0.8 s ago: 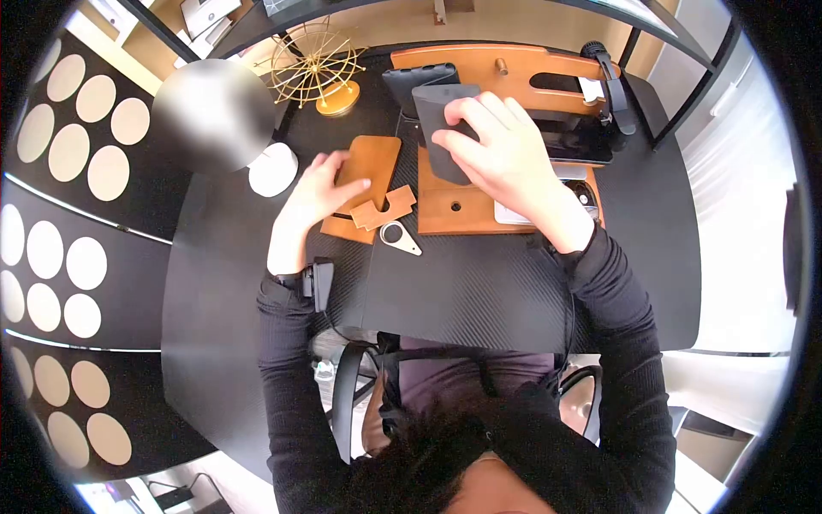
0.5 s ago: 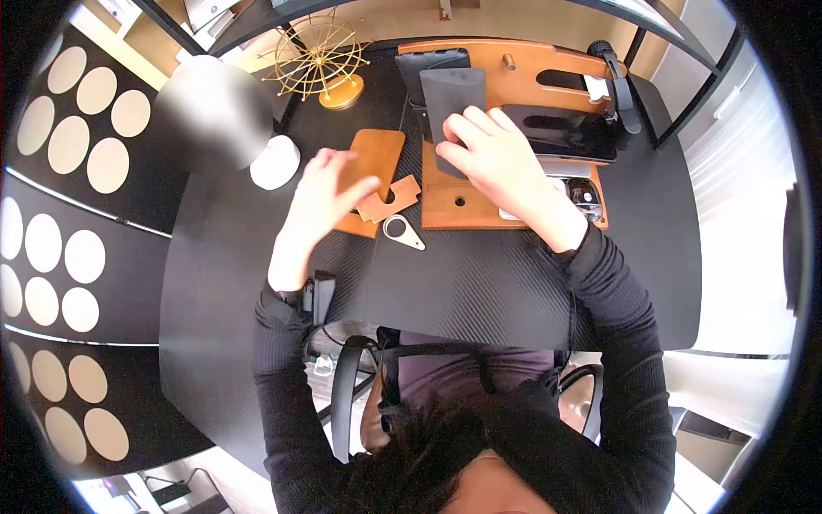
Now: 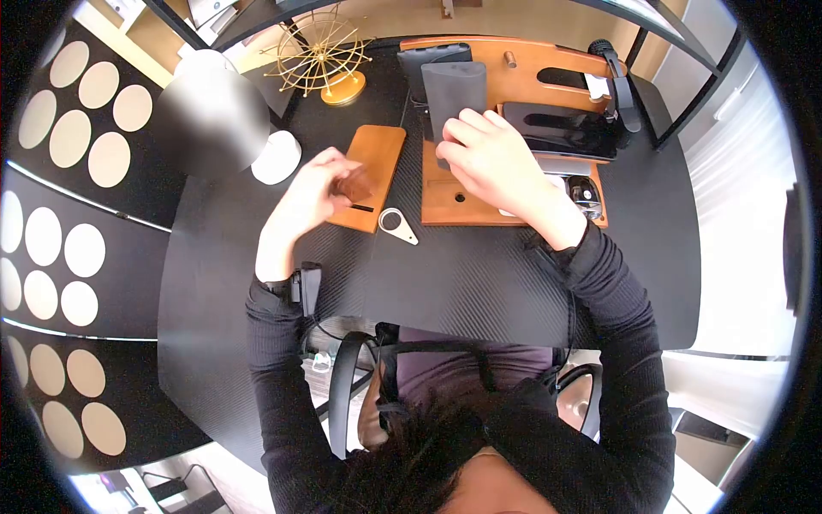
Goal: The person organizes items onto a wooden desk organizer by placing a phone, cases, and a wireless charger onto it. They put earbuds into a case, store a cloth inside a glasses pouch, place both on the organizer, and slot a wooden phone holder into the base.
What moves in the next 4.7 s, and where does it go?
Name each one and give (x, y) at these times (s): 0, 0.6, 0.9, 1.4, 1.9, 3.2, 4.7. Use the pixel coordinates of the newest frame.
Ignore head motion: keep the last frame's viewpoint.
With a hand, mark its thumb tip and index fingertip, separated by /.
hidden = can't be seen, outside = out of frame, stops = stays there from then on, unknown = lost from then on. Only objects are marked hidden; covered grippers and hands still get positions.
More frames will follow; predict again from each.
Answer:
slotted wooden phone holder board: (367, 176) (367, 176) (367, 176) (367, 176) (359, 179) (349, 173) (474, 119)
small notched wooden ledge piece: (352, 185) (349, 197) (349, 199) (348, 197) (342, 203) hidden (455, 175)
teardrop-shaped metal ring tool: (397, 225) (397, 225) (397, 225) (397, 225) (397, 225) (520, 57) hidden
left hand: (346, 202)/(361, 169) (333, 212)/(341, 196) (335, 207)/(341, 196) (334, 209)/(340, 200) (328, 215)/(335, 208) (361, 206)/(318, 153) (475, 187)/(421, 116)
right hand: (456, 163)/(456, 159) (450, 171)/(446, 165) (449, 176)/(449, 170) (465, 171)/(457, 162) (452, 193)/(451, 184) (512, 65)/(518, 41) (470, 204)/(474, 153)

